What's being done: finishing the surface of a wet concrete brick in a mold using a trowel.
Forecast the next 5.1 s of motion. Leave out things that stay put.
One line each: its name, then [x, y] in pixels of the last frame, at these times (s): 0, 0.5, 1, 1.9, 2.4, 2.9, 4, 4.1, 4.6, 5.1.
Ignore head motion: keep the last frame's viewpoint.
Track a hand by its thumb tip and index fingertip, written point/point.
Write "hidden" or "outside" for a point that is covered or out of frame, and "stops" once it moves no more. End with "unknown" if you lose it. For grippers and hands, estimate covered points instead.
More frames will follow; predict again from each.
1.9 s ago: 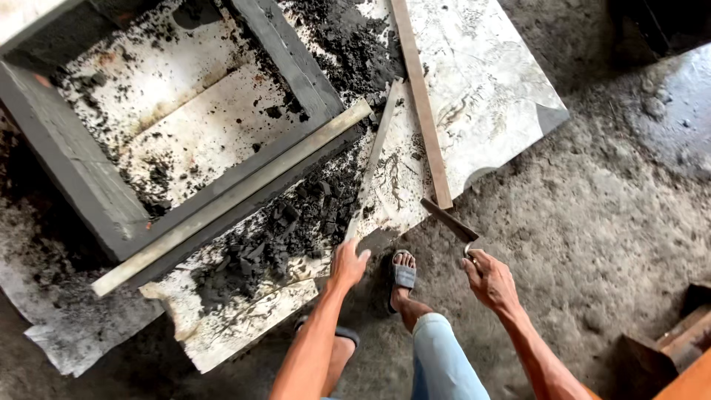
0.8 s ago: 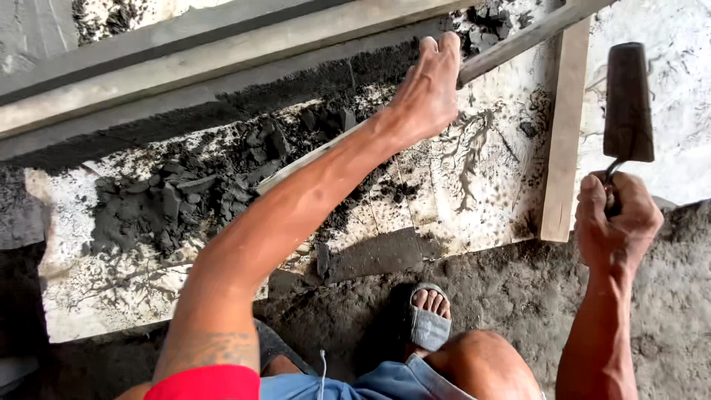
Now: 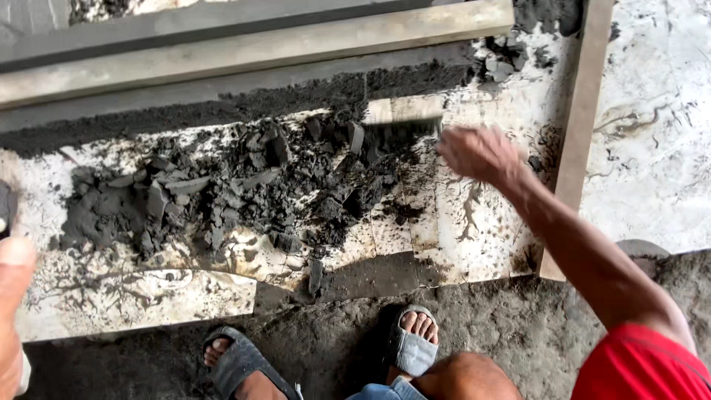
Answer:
metal trowel with wooden handle: [417, 129] [367, 103] [300, 106] [206, 197] [167, 176] [126, 201] [69, 215] [113, 153] [280, 121] [587, 182]
short pale wooden stick: [88, 85] [3, 140] outside outside outside outside outside outside [47, 85] [373, 134]
left hand: [33, 237]/[21, 219] [67, 228]/[57, 215] [1, 263]/outside outside outside outside outside outside outside [444, 131]/[426, 100]
right hand: [443, 146]/[455, 148] [394, 121]/[401, 119] [326, 131]/[331, 117] [226, 195]/[240, 195] [191, 187]/[206, 186] [146, 202]/[163, 203] [98, 202]/[113, 213] [141, 177]/[159, 183] [313, 164]/[310, 144] [529, 198]/[535, 213]

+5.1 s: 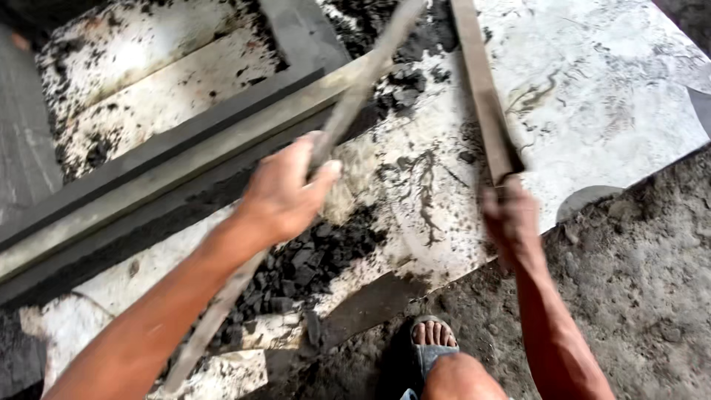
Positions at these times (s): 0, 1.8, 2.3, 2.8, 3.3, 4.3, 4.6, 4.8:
metal trowel with wooden handle: [505, 161] hidden [454, 157] [379, 141] [460, 57] [459, 104] [458, 119] [458, 129]
short pale wooden stick: [298, 191] [467, 236] stops
long brown wooden strip: [475, 67] hidden [251, 178] [272, 212] [263, 215] [255, 198] [258, 198] [247, 204]
left hand: [338, 172]/[326, 152] [524, 109]/[485, 60] [90, 260]/[110, 214] [197, 247]/[207, 241] [210, 226]/[221, 246] [197, 222]/[206, 234] [207, 218]/[211, 222] [205, 219]/[204, 223]

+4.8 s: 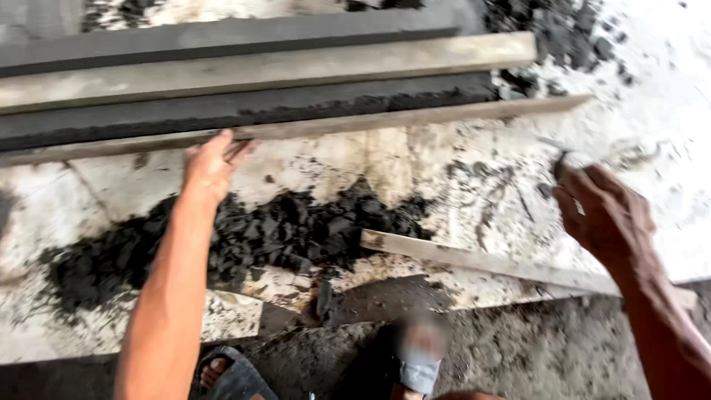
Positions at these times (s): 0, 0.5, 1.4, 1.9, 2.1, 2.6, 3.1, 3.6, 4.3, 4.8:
metal trowel with wooden handle: [562, 156] [514, 149] [492, 112] [485, 118] [501, 143] [433, 119] [420, 114] [400, 155] [352, 123] [337, 121]
long brown wooden strip: [278, 131] [304, 130] [334, 132] [315, 133] [314, 131] [300, 131] [301, 131] [293, 131] [262, 133] [263, 132]
right hand: [570, 186]/[569, 170] [552, 180]/[553, 174] [539, 102]/[535, 106] [533, 122]/[542, 125] [544, 145]/[550, 156] [469, 114]/[482, 113] [441, 102]/[459, 102] [446, 146]/[459, 150] [386, 119]/[402, 119] [361, 110]/[385, 113]

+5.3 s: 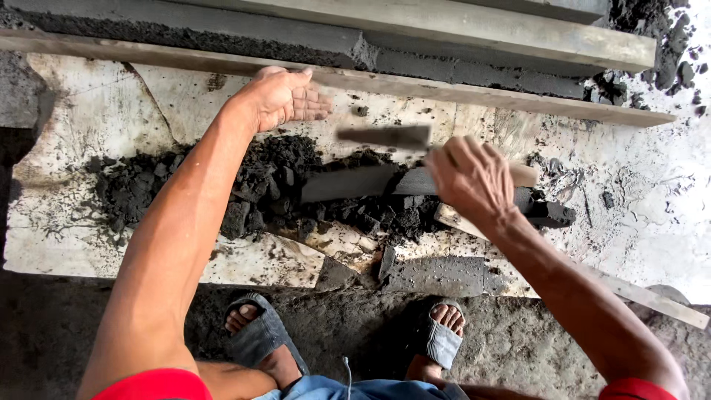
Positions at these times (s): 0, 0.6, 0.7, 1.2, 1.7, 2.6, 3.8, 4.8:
metal trowel with wooden handle: [400, 137] [386, 86] [385, 84] [371, 76] [364, 81] [322, 79] [277, 81] [238, 63]
long brown wooden strip: [328, 78] [291, 69] [292, 70] [296, 68] [285, 73] [243, 66] [268, 85] [238, 70]
left hand: [311, 73]/[323, 90] [240, 54]/[257, 70] [240, 55]/[258, 71] [245, 60]/[248, 64] [241, 60]/[250, 64] [194, 57]/[201, 64] [168, 61]/[193, 70] [106, 55]/[112, 54]
right hand: [436, 150]/[446, 154] [422, 92]/[440, 96] [420, 88]/[437, 94] [398, 67]/[415, 71] [387, 77]/[404, 73] [357, 81]/[376, 84] [304, 84]/[325, 81] [274, 63]/[295, 65]

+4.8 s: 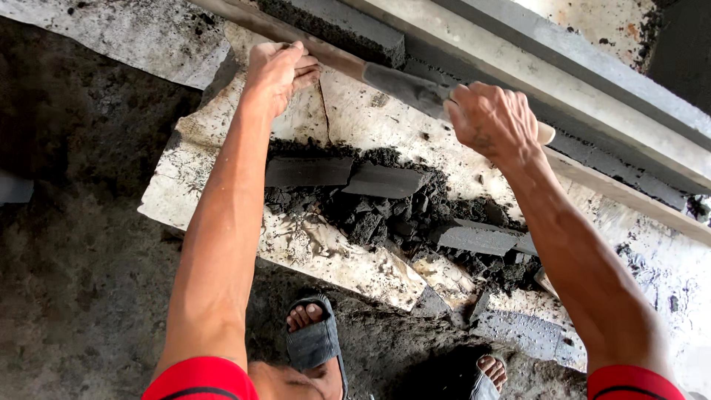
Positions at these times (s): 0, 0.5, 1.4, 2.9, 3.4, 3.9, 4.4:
metal trowel with wooden handle: [417, 93] [401, 80] [385, 111] [351, 48] [350, 110] [354, 29] [463, 116]
long brown wooden strip: [428, 102] [425, 100] [431, 102] [475, 123] [411, 93] stops
left hand: [303, 50]/[305, 49] [307, 51]/[308, 48] [283, 55]/[293, 47] [286, 57]/[285, 39] [261, 63]/[262, 37] [315, 70]/[309, 52] [332, 132]/[329, 115]
right hand: [452, 104]/[467, 111] [435, 80]/[447, 91] [414, 114]/[428, 114] [371, 45]/[377, 22] [384, 109]/[401, 110] [393, 77]/[399, 80] [460, 155]/[464, 157]

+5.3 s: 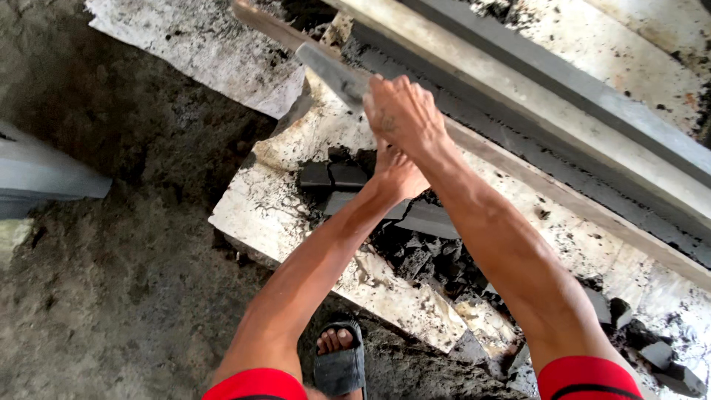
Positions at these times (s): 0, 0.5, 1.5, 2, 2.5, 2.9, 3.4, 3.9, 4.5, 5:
metal trowel with wooden handle: [342, 82] [344, 71] [424, 113] [475, 144] [525, 177] [560, 199] [598, 225] [648, 253] [685, 276] [707, 289]
long brown wooden strip: [472, 142] [475, 144] [510, 163] [551, 186] [533, 177] [549, 189] [555, 198] [561, 204] [551, 204] [541, 203]
left hand: [449, 163]/[432, 124] [451, 167]/[435, 123] [449, 175]/[428, 125] [451, 173]/[438, 127] [462, 176]/[442, 131] [468, 175]/[442, 134] [459, 179]/[441, 134] [455, 177]/[438, 133] [447, 176]/[429, 136] [436, 172]/[419, 135]
right hand: [368, 106]/[381, 104] [373, 87]/[381, 81] [452, 123]/[453, 121] [501, 153]/[505, 158] [548, 191]/[552, 195] [587, 214]/[588, 221] [630, 242]/[630, 237] [680, 267]/[680, 275] outside outside

